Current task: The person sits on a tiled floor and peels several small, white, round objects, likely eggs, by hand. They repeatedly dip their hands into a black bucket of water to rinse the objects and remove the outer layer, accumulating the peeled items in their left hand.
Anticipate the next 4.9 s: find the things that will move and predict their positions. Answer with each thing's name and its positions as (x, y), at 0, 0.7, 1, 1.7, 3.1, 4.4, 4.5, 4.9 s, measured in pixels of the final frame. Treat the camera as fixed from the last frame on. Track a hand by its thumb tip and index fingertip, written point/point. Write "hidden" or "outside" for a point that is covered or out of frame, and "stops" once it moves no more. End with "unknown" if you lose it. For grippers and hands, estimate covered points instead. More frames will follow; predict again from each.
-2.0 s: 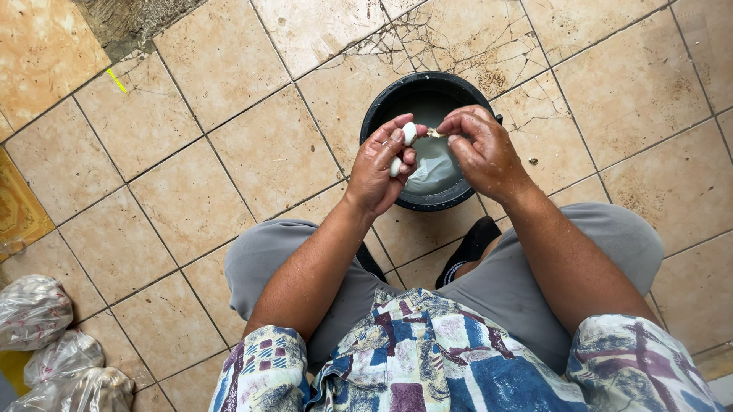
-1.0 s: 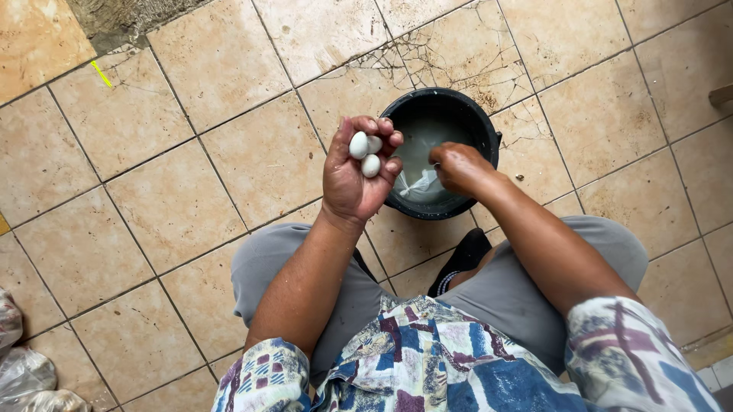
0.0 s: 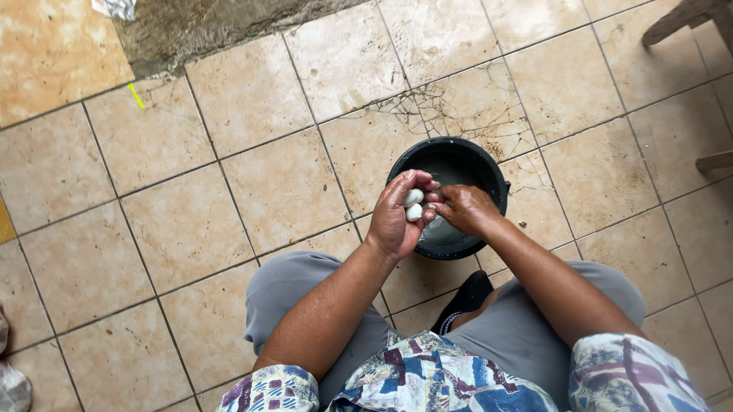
small quail egg: hidden (413, 232) (410, 234) (404, 237) (458, 195) (445, 196) (447, 197) (448, 202)
left hand: (408, 174)/(422, 180) (405, 179)/(415, 179) (409, 178)/(417, 181) (403, 179)/(415, 181) (455, 205)/(457, 192) (444, 199)/(447, 190) (446, 200)/(447, 191) (446, 208)/(447, 198)
right hand: (437, 209)/(443, 204) (411, 230)/(408, 225) (417, 232)/(413, 231) (402, 238)/(405, 233) (463, 200)/(459, 191) (462, 195)/(455, 195) (461, 204)/(460, 197) (460, 202)/(463, 197)

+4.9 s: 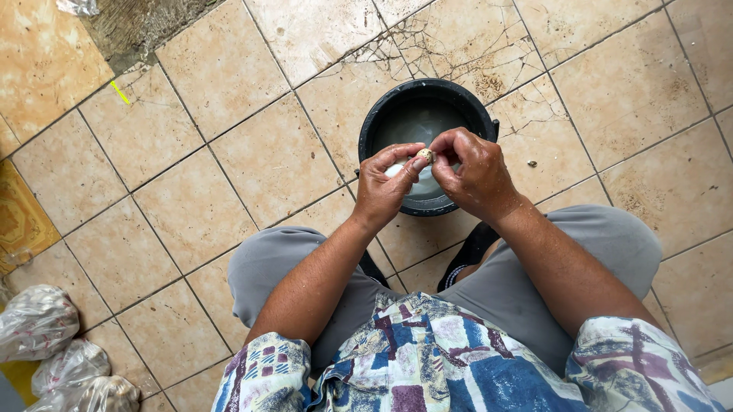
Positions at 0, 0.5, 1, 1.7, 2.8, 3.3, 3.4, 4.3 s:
left hand: (422, 162)/(425, 150) (420, 164)/(423, 145) (424, 160)/(421, 145) (414, 159)/(415, 137) (428, 165)/(427, 149) (418, 161)/(425, 140) (413, 160)/(421, 139) (421, 159)/(426, 152)
right hand: (436, 154)/(437, 147) (440, 148)/(446, 141) (431, 153)/(433, 145) (450, 140)/(444, 132) (439, 149)/(436, 140) (453, 144)/(445, 137) (459, 139)/(448, 133) (441, 150)/(436, 146)

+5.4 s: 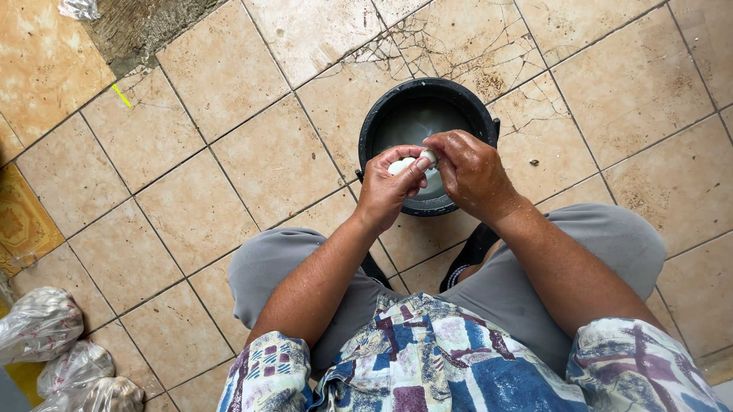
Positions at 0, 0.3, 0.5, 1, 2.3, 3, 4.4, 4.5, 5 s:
bunch of peeled white eggs: (401, 166) (401, 166) (401, 165) (396, 159) (405, 153) (392, 168) (364, 157) (364, 157) (374, 166)
small quail egg: (427, 158) (430, 156) (434, 146) (414, 147) (423, 145) (402, 152) (368, 136) (366, 136) hidden
left hand: (426, 160)/(428, 155) (422, 161)/(428, 152) (427, 157)/(431, 146) (415, 146)/(426, 139) (426, 145)/(433, 133) (380, 134)/(409, 137) (346, 137)/(371, 121) (346, 135)/(370, 119) (356, 136)/(372, 145)
right hand: (436, 151)/(432, 140) (438, 144)/(436, 137) (447, 135)/(448, 126) (454, 125)/(451, 121) (445, 138)/(439, 133) (452, 151)/(458, 138) (456, 160)/(445, 158) (454, 165)/(450, 159) (401, 163)/(398, 160)

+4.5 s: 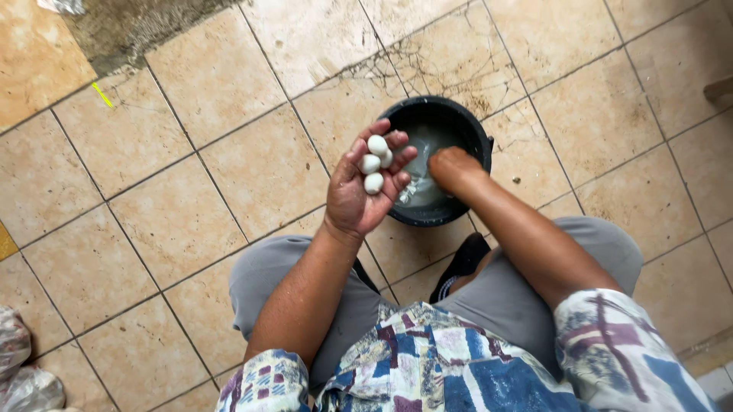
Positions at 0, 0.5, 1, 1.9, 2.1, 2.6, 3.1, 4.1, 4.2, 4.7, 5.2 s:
bunch of peeled white eggs: (374, 166) (382, 175) (389, 178) (389, 167) (403, 172) (411, 182) (413, 185) (410, 183) (408, 182) (407, 192) (412, 199)
small quail egg: hidden hidden hidden (456, 159) (446, 165) (433, 167) (435, 171) (435, 172) (434, 171) (418, 163) (422, 168)
left hand: (358, 144)/(382, 129) (365, 145)/(380, 155) (377, 145)/(389, 152) (401, 157)/(406, 155) (420, 166)/(426, 157) (435, 178)/(434, 159) (436, 182)/(432, 161) (431, 181)/(434, 162) (431, 181)/(435, 160) (410, 159)/(423, 153) (417, 165)/(429, 162)
right hand: (445, 180)/(440, 174) (393, 177)/(390, 174) (405, 175)/(401, 170) (467, 154)/(454, 144) (454, 167)/(447, 149) (442, 167)/(443, 159) (447, 164)/(443, 158) (450, 168)/(449, 161) (450, 166)/(449, 156) (462, 148)/(458, 142) (433, 171)/(434, 164)

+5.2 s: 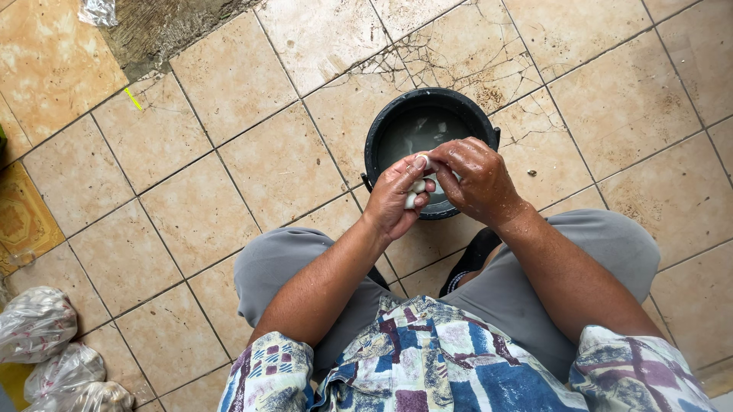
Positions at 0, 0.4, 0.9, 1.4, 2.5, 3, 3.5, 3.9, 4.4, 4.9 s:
bunch of peeled white eggs: (415, 192) (416, 193) (401, 178) (382, 171) (401, 163) (389, 173) (403, 171) (404, 171) (405, 176) (406, 188)
small quail egg: (423, 161) (428, 164) (409, 158) (391, 151) hidden hidden hidden hidden hidden hidden
left hand: (419, 159)/(432, 156) (422, 161)/(437, 159) (389, 146)/(412, 144) (365, 148)/(385, 134) (401, 142)/(407, 134) (397, 147)/(399, 140) (426, 164)/(430, 152) (426, 162)/(431, 152) (430, 172)/(433, 162) (422, 173)/(432, 166)
right hand: (432, 164)/(432, 156) (443, 157)/(440, 152) (469, 147)/(459, 142) (408, 167)/(402, 163) (436, 159)/(438, 147) (428, 160)/(421, 157) (436, 162)/(431, 154) (438, 161)/(433, 155) (443, 165)/(439, 159) (441, 168)/(442, 163)

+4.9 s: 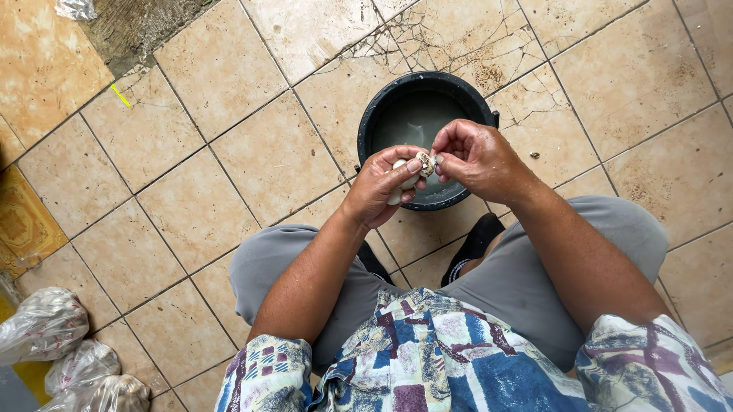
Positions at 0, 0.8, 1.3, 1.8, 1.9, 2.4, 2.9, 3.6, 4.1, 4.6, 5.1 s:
bunch of peeled white eggs: (401, 180) (402, 161) (404, 165) (406, 174) (406, 172) (402, 166) (407, 170) (401, 164) (403, 170) stops
small quail egg: (425, 162) (427, 149) (429, 150) (420, 146) (421, 145) (427, 151) (425, 147) (425, 151) (427, 155) (421, 148) (418, 147)
left hand: (416, 163)/(427, 155) (424, 159)/(426, 140) (429, 163)/(426, 146) (406, 147)/(418, 138) (409, 150)/(419, 134) (427, 162)/(428, 142) (413, 151)/(421, 135) (426, 163)/(424, 144) (432, 167)/(428, 150) (414, 153)/(418, 138) (409, 151)/(414, 137)
right hand: (436, 157)/(437, 152) (440, 150)/(439, 143) (439, 145)/(443, 141) (459, 129)/(450, 128) (451, 140)/(449, 136) (444, 150)/(443, 146) (446, 146)/(443, 140) (435, 154)/(434, 148) (437, 153)/(439, 147) (455, 133)/(451, 129) (430, 156)/(430, 148)

